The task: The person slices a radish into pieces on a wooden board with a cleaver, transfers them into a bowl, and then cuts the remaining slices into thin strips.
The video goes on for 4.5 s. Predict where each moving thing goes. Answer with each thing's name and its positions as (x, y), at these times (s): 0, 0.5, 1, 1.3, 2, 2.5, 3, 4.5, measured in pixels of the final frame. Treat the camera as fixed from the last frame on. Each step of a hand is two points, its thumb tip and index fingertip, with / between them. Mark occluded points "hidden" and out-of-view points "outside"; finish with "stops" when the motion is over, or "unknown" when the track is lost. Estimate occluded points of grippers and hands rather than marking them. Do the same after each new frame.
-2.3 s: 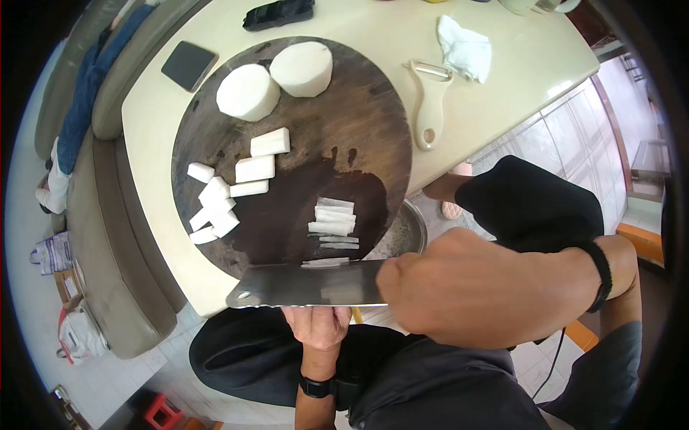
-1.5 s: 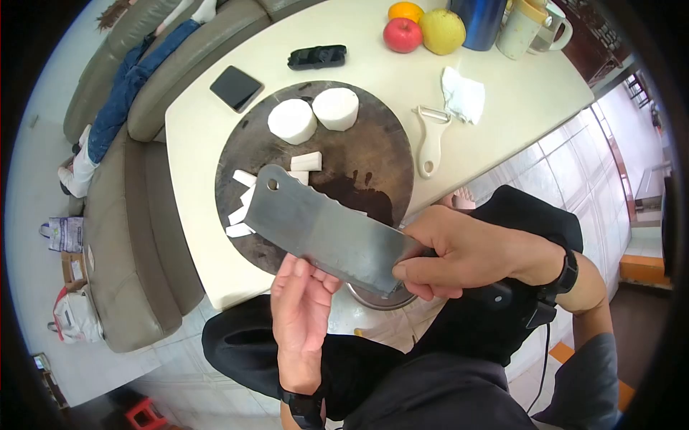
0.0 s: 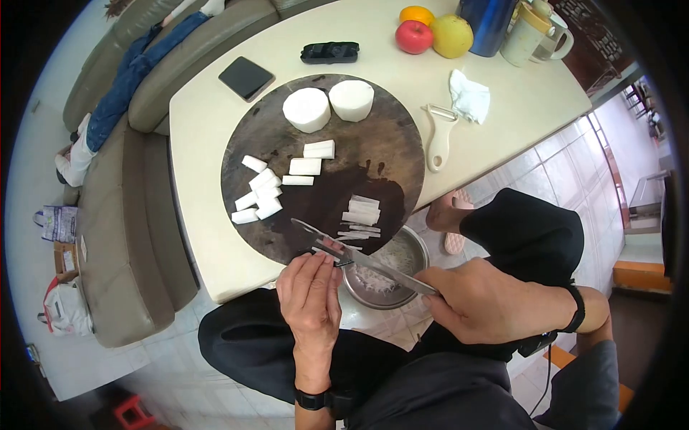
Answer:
steel cleaver: (366, 259) (362, 271) (328, 271) (398, 278) (434, 249) (438, 252) (431, 254) (419, 251)
left hand: (330, 272)/(328, 260) (331, 274)/(328, 260) (330, 278)/(325, 268) (330, 273)/(320, 263) (369, 291)/(371, 285) (354, 264)/(353, 247) (338, 272)/(341, 262) (328, 266)/(326, 251)
right hand: (433, 308)/(438, 294) (432, 326)/(437, 305) (396, 322)/(391, 302) (460, 334)/(461, 318) (484, 307)/(487, 312) (485, 311)/(487, 310) (480, 313)/(479, 308) (473, 303)/(476, 303)

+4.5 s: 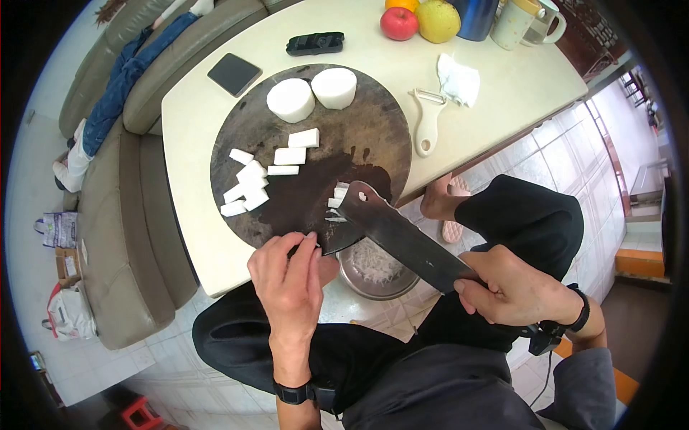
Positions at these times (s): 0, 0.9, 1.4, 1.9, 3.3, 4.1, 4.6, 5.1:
steel cleaver: (406, 236) (409, 234) (388, 235) (382, 240) (356, 248) (349, 259) (363, 243) (398, 172)
left hand: (315, 255)/(311, 239) (319, 241)/(327, 226) (332, 260)/(335, 233) (332, 261)/(330, 244) (309, 263)/(306, 247) (310, 259)/(306, 249) (311, 261)/(303, 249) (324, 260)/(324, 249)
right hand: (464, 291)/(468, 291) (471, 284)/(475, 278) (464, 279)/(451, 262) (479, 258)/(468, 240) (417, 296)/(422, 290) (409, 315)/(414, 300) (428, 306)/(433, 296) (457, 232)/(454, 242)

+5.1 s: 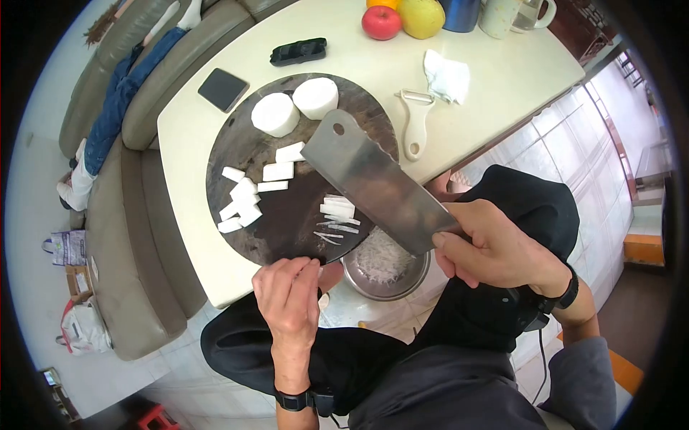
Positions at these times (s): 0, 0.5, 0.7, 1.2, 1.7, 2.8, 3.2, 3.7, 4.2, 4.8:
steel cleaver: (379, 185) (393, 182) (393, 182) (401, 181) (407, 191) (381, 253) (385, 248) (383, 248) (403, 244) (361, 241)
thin radish strips: (338, 225) (338, 225) (338, 225) (338, 225) (344, 223) (326, 235) (325, 227) (327, 227) (329, 225) (329, 230)
left hand: (317, 272)/(315, 262) (335, 266)/(334, 246) (343, 271)/(347, 261) (373, 283)/(375, 273) (352, 241)/(349, 221) (336, 266)/(326, 246) (334, 264)/(325, 239) (333, 266)/(325, 239) (344, 263)/(332, 235) (345, 267)/(332, 242)
right hand: (441, 242)/(440, 252) (453, 241)/(452, 246) (453, 239)/(454, 242) (461, 241)/(463, 241) (471, 256)/(467, 249) (453, 297)/(440, 274) (455, 296)/(443, 273) (462, 298)/(460, 284) (469, 293)/(473, 286) (435, 288)/(433, 269)

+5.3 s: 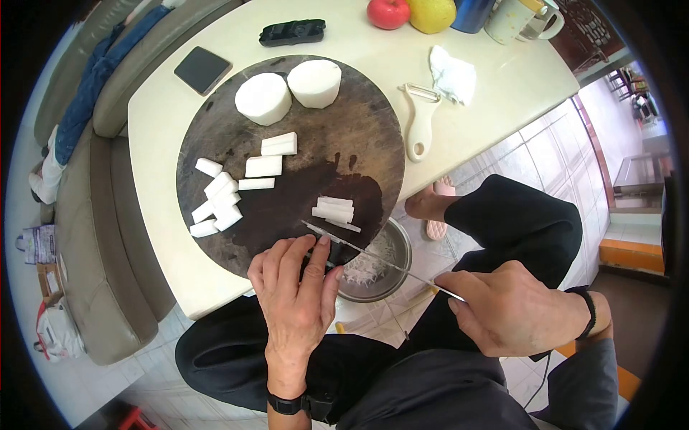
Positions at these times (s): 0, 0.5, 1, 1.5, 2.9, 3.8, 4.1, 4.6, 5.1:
steel cleaver: (375, 256) (372, 260) (311, 220) (333, 257) (375, 234) (387, 260) (357, 255) (374, 259) (350, 288)
thin radish strips: (321, 233) (321, 233) (322, 237) (318, 255) hidden (338, 234) (331, 241) (319, 253) (301, 283)
left hand: (336, 272)/(323, 243) (336, 271)/(323, 243) (336, 273)/(325, 245) (327, 291)/(322, 271) (356, 258)/(345, 232) (351, 265)/(337, 246) (349, 267)/(335, 246) (311, 294)/(300, 284) (292, 304)/(283, 294)
right hand: (460, 313)/(453, 290) (455, 321)/(454, 301) (393, 283)/(394, 261) (427, 315)/(435, 304) (450, 290)/(459, 281) (468, 314)/(482, 306) (446, 311)/(444, 294) (459, 318)/(471, 309) (453, 317)/(452, 302)

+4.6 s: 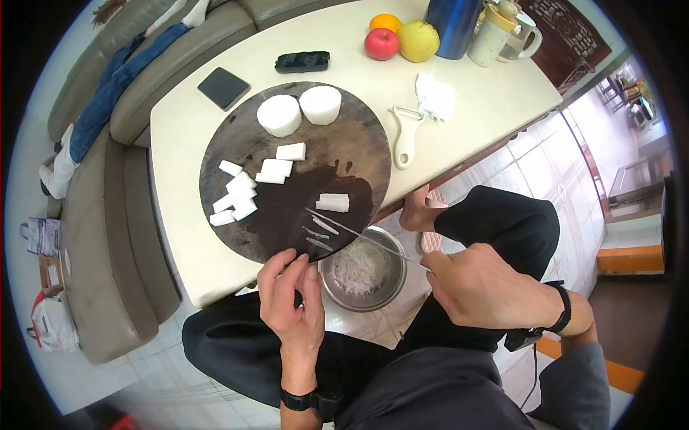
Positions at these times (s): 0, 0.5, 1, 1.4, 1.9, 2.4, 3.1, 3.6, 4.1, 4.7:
steel cleaver: (364, 236) (344, 264) (393, 259) (379, 282) (468, 187) (467, 160) (449, 171) (450, 182) (446, 187) (442, 187)
thin radish strips: (320, 233) (303, 258) hidden hidden hidden hidden hidden hidden hidden hidden
left hand: (311, 269)/(303, 258) (294, 282)/(287, 272) (310, 284)/(303, 272) (338, 290)/(337, 277) (329, 291)/(330, 290) (330, 301)/(328, 300) (352, 295)/(352, 292) (333, 304)/(333, 299) (355, 316)/(352, 299) (361, 259)/(363, 235)
right hand: (439, 288)/(448, 278) (434, 289)/(432, 274) (454, 298)/(462, 297) (438, 317)/(447, 321) (507, 243)/(493, 243) (500, 218)/(480, 210) (483, 223)/(465, 223) (486, 234)/(481, 241) (478, 239)/(477, 248) (476, 243)/(478, 254)

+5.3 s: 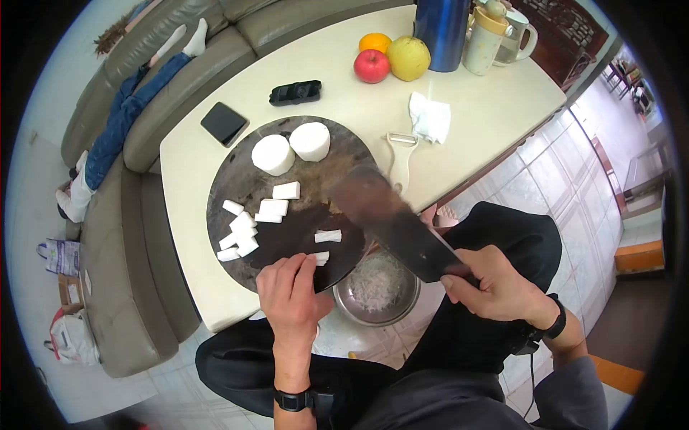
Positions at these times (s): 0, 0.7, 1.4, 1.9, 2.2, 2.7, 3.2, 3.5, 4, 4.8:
steel cleaver: (396, 224) (338, 274) (336, 226) (333, 223) (338, 221) (338, 228) (336, 228) (339, 226) stops
left hand: (308, 270)/(310, 258) (315, 296)/(308, 273) (325, 281)/(319, 252) (326, 283)/(315, 253) (311, 284)/(299, 255) (304, 276)/(298, 254) (311, 270)/(304, 263) (307, 271)/(308, 263) (314, 280)/(313, 275) (297, 265)/(298, 253)
right hand: (448, 280)/(449, 280) (414, 300)/(419, 292) (402, 263)/(393, 248) (405, 260)/(400, 246) (409, 258)/(408, 245) (407, 261)/(404, 249) (408, 260)/(407, 247) (408, 261)/(409, 250) (414, 260)/(414, 248) (415, 263)/(417, 251)

